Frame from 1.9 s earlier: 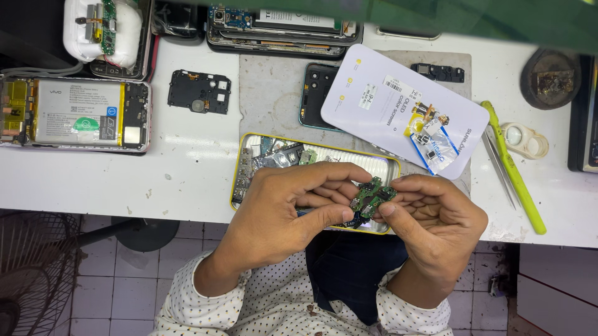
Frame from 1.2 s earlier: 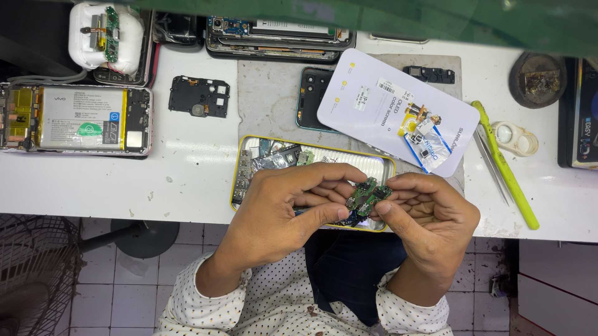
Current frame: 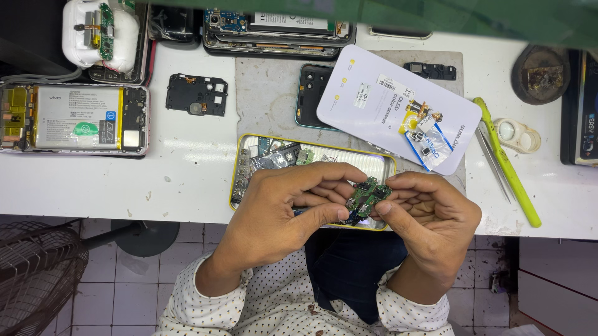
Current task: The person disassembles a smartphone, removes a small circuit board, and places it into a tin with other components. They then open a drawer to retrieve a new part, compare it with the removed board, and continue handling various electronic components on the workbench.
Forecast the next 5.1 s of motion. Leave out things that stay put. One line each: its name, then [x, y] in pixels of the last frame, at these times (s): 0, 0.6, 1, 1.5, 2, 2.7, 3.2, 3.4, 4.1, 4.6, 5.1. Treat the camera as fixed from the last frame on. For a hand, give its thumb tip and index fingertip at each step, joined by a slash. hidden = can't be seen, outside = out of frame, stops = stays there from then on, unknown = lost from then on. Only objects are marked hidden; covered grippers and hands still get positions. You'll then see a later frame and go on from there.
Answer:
pair of small green circuit boards: [367, 200] [367, 201] [367, 202] [367, 202] [367, 202] [368, 202] [366, 204] [361, 213] [463, 196] stops
left hand: [344, 211]/[357, 173] [345, 213]/[356, 174] [344, 214]/[357, 176] [344, 214]/[358, 176] [345, 215]/[358, 177] [345, 215]/[358, 176] [345, 215]/[360, 175] [343, 219]/[361, 176] [285, 216]/[280, 189] [242, 167]/[233, 157] [251, 177]/[242, 158]
right hand: [383, 201]/[394, 177] [384, 203]/[398, 178] [385, 203]/[399, 177] [384, 204]/[399, 178] [384, 204]/[398, 178] [385, 206]/[398, 180] [386, 198]/[385, 181] [374, 211]/[381, 195] [474, 194]/[497, 175] [369, 202]/[373, 181] [383, 199]/[391, 185]

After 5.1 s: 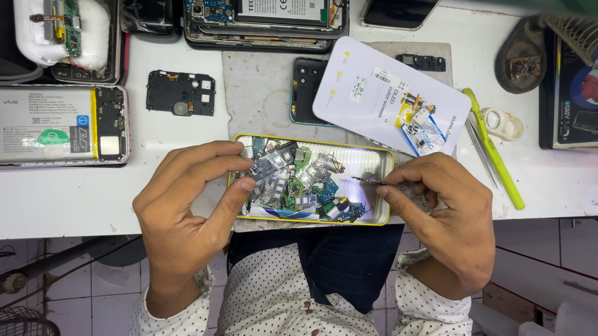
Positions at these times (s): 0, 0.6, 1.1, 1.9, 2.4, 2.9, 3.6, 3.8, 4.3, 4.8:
narrow green circuit board: [370, 181] [364, 187] [357, 182] [350, 178] hidden hidden hidden hidden hidden hidden
small silver battery with yellow tape: [337, 208] [337, 208] [337, 208] [337, 208] [349, 201] [366, 183] [345, 169] stops
small blue circuit board: [351, 213] [351, 213] [351, 213] [351, 213] [351, 213] [351, 213] [356, 199] [368, 201] stops
right hand: [384, 192]/[392, 179] [382, 203]/[387, 182] [378, 188]/[382, 170] [358, 189]/[369, 172] [363, 206]/[368, 182] [374, 191]/[383, 175] [371, 210]/[372, 195] [386, 203]/[386, 193] [391, 199]/[387, 187] [391, 204]/[387, 191]

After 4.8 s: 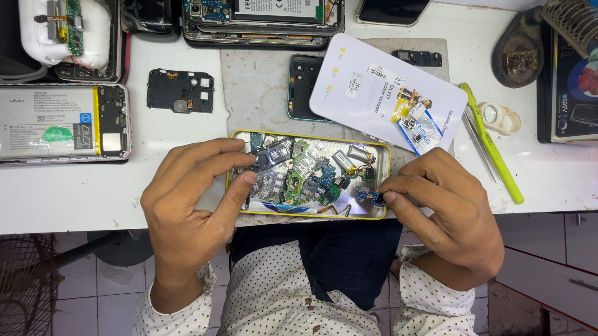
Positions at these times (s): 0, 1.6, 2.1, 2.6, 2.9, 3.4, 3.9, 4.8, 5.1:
small blue circuit board: [370, 196] [362, 157] [362, 157] hidden hidden hidden hidden hidden hidden
blue and white plastic packet: [281, 207] [281, 207] [281, 207] [281, 207] [281, 207] [281, 207] [281, 207] [287, 211] [286, 219]
left hand: [254, 174]/[245, 157] [255, 176]/[246, 160] [255, 178]/[246, 161] [255, 179]/[246, 162] [254, 179]/[247, 162] [254, 180]/[247, 163] [255, 180]/[246, 163] [286, 229]/[277, 211] [282, 230]/[272, 215]
right hand: [389, 197]/[385, 184] [358, 176]/[364, 162] [362, 199]/[362, 183] [359, 195]/[358, 187] [348, 192]/[346, 170] [365, 196]/[347, 181] [343, 191]/[342, 180] [348, 188]/[341, 168] [326, 203]/[329, 189]

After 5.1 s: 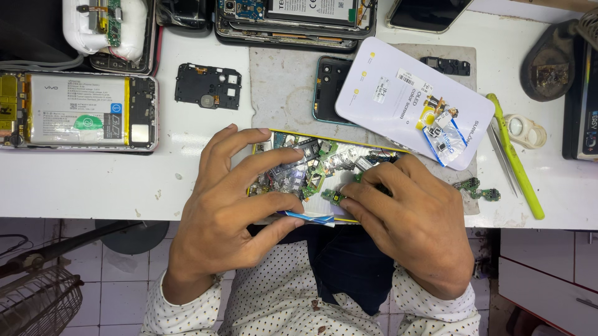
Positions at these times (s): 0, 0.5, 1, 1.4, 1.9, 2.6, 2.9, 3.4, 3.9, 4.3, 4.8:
blue and white plastic packet: [306, 217] [287, 193] [283, 184] [274, 175] [273, 174] [273, 174] [273, 174] [272, 175] [275, 173] [273, 173] [270, 178]
small green board with yellow spot: [335, 197] [345, 198] [372, 187] [378, 185] hidden hidden hidden hidden hidden hidden hidden
long light-green circuit board: [320, 168] [320, 168] [320, 168] [320, 168] [320, 168] [320, 168] [320, 168] [320, 168] [337, 158] [330, 153] [330, 153]
clear strip of packaged connectors: [344, 159] [344, 159] [344, 159] [344, 159] [344, 159] [344, 159] [365, 161] [366, 170] [364, 173] [362, 175] [360, 177]
left hand: [300, 228]/[292, 212] [284, 202]/[273, 182] [280, 198]/[271, 174] [269, 187]/[258, 163] [268, 184]/[257, 157] [268, 184]/[259, 160] [268, 184]/[259, 160] [269, 185]/[260, 161] [263, 180]/[249, 155] [263, 179]/[247, 154] [269, 185]/[260, 161]
right hand: [345, 204]/[349, 190] [361, 204]/[363, 190] [384, 198]/[385, 185] [386, 189]/[396, 171] [367, 186]/[369, 154] [376, 174]/[369, 158] [369, 187]/[364, 167] [368, 190]/[377, 159] [347, 189]/[358, 157] [349, 176]/[358, 159] [375, 170]/[377, 160]

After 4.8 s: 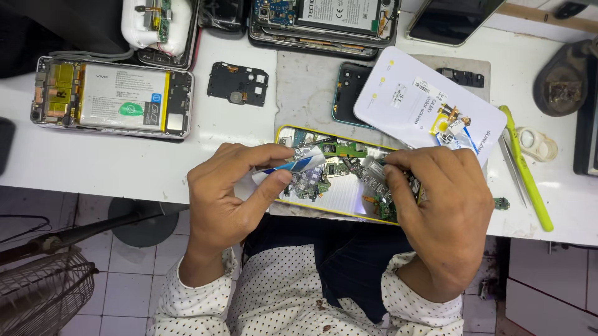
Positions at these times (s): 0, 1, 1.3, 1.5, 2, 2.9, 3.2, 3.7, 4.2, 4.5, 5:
blue and white plastic packet: [293, 165] [293, 166] [294, 167] [281, 158] stops
dark strip of packaged connectors: hidden hidden hidden [310, 161] [373, 171] hidden hidden hidden hidden hidden hidden
clear strip of packaged connectors: [374, 174] [383, 200] [383, 200] [383, 200] [383, 200] hidden hidden hidden hidden hidden hidden
left hand: [290, 175]/[283, 151] [291, 176]/[284, 154] [291, 177]/[284, 155] [276, 167]/[267, 142] [275, 170]/[267, 143] stops
right hand: [390, 166]/[393, 156] [417, 159]/[415, 147] [394, 163]/[398, 148] [340, 173]/[331, 148] [391, 178]/[391, 160] [375, 169]/[375, 154] [356, 169]/[352, 154] [334, 172]/[331, 162] [320, 203]/[316, 171] [352, 200]/[351, 184] [332, 206]/[336, 164]

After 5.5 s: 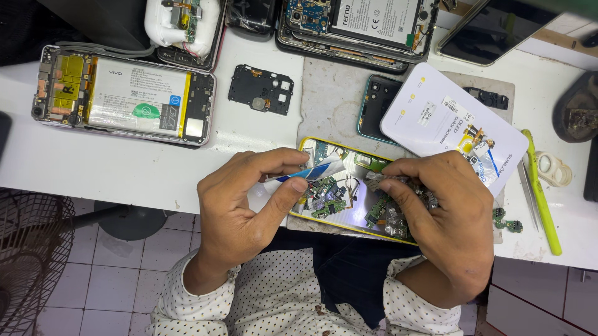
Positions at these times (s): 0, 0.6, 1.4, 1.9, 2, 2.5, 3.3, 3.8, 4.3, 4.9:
blue and white plastic packet: [311, 173] [310, 173] [310, 172] [311, 172] [312, 173] [309, 174] [308, 174] [308, 171] [341, 185] [360, 176]
bright green charging-port board: hidden hidden hidden hidden hidden hidden [333, 197] [335, 195] [376, 206] [438, 232]
left hand: [305, 182]/[299, 157] [305, 179]/[299, 154] [306, 180]/[298, 155] [305, 182]/[298, 155] [306, 182]/[298, 157] [305, 185]/[299, 157] [305, 185]/[298, 157] [303, 182]/[296, 154] [337, 193]/[342, 173] [432, 246]/[425, 216]
right hand: [384, 186]/[392, 171] [349, 219]/[341, 200] [387, 199]/[380, 186] [396, 193]/[390, 176] [382, 196]/[374, 178] [367, 213]/[351, 189] [346, 201]/[344, 176] [331, 212]/[341, 175] [381, 229]/[399, 227] [440, 238]/[478, 236]

